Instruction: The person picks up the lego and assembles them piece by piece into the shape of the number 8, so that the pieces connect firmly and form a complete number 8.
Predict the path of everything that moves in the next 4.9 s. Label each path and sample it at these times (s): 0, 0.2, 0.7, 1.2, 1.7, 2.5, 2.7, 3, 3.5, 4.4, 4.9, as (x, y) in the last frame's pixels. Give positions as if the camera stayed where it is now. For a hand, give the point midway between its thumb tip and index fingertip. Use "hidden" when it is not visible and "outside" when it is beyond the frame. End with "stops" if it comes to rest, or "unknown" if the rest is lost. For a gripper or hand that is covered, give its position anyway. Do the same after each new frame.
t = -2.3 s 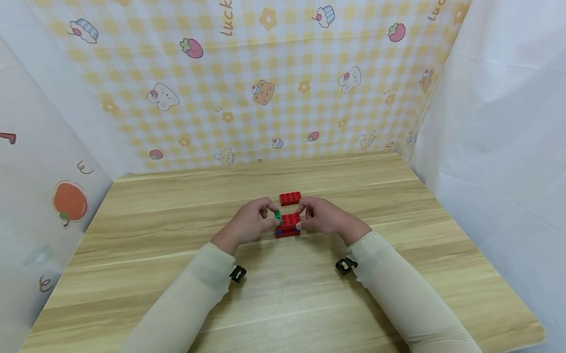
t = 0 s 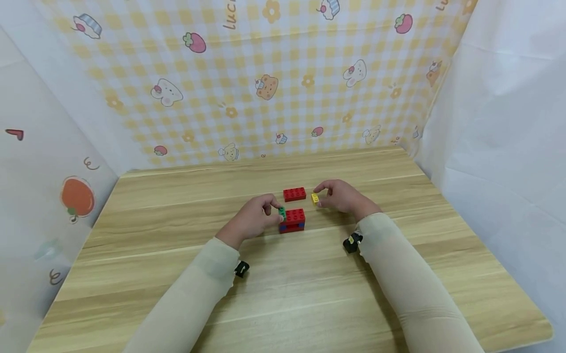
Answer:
small yellow lego brick: (315, 197) (315, 198) (315, 198) (315, 198) (315, 199) (314, 199) (313, 199) (312, 200) (309, 202) (302, 208) (302, 209)
right hand: (313, 199) (313, 199) (311, 199) (312, 199) (312, 199) (310, 201) (310, 202) (308, 203) (304, 205) (298, 210) (298, 211)

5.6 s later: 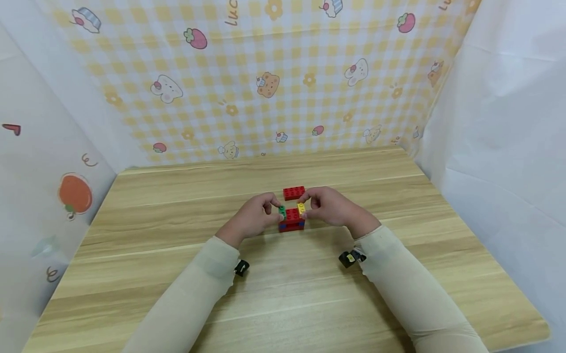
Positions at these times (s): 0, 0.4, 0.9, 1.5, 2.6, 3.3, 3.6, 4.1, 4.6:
right hand: (297, 211) (297, 211) (297, 211) (298, 211) (302, 193) (300, 186) (299, 188) stops

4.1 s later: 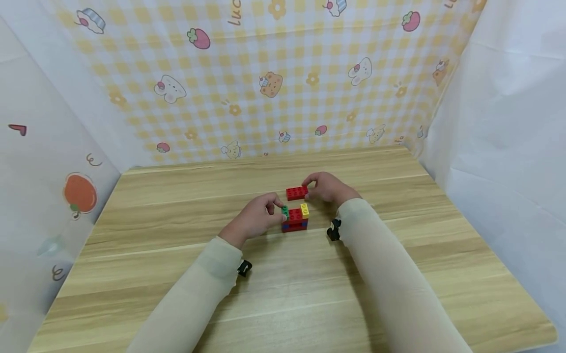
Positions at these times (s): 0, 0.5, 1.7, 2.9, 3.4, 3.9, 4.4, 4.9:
long red lego brick: (297, 193) (297, 193) (295, 190) (296, 197) (295, 203) stops
right hand: (301, 192) (301, 192) (299, 190) (301, 198) (301, 204) stops

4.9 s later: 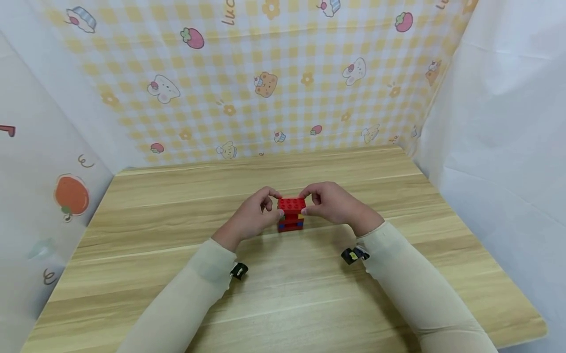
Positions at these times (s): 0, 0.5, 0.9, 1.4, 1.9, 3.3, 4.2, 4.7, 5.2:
small yellow lego brick: (301, 216) (301, 216) (301, 216) (301, 216) (301, 213) (297, 207) stops
left hand: (279, 206) (278, 208) (277, 209) (277, 209) (276, 205) (277, 205) (275, 204) (273, 207) (275, 218)
right hand: (296, 207) (295, 208) (296, 208) (295, 207) (295, 202) (292, 197) (290, 212) (289, 214) (290, 217)

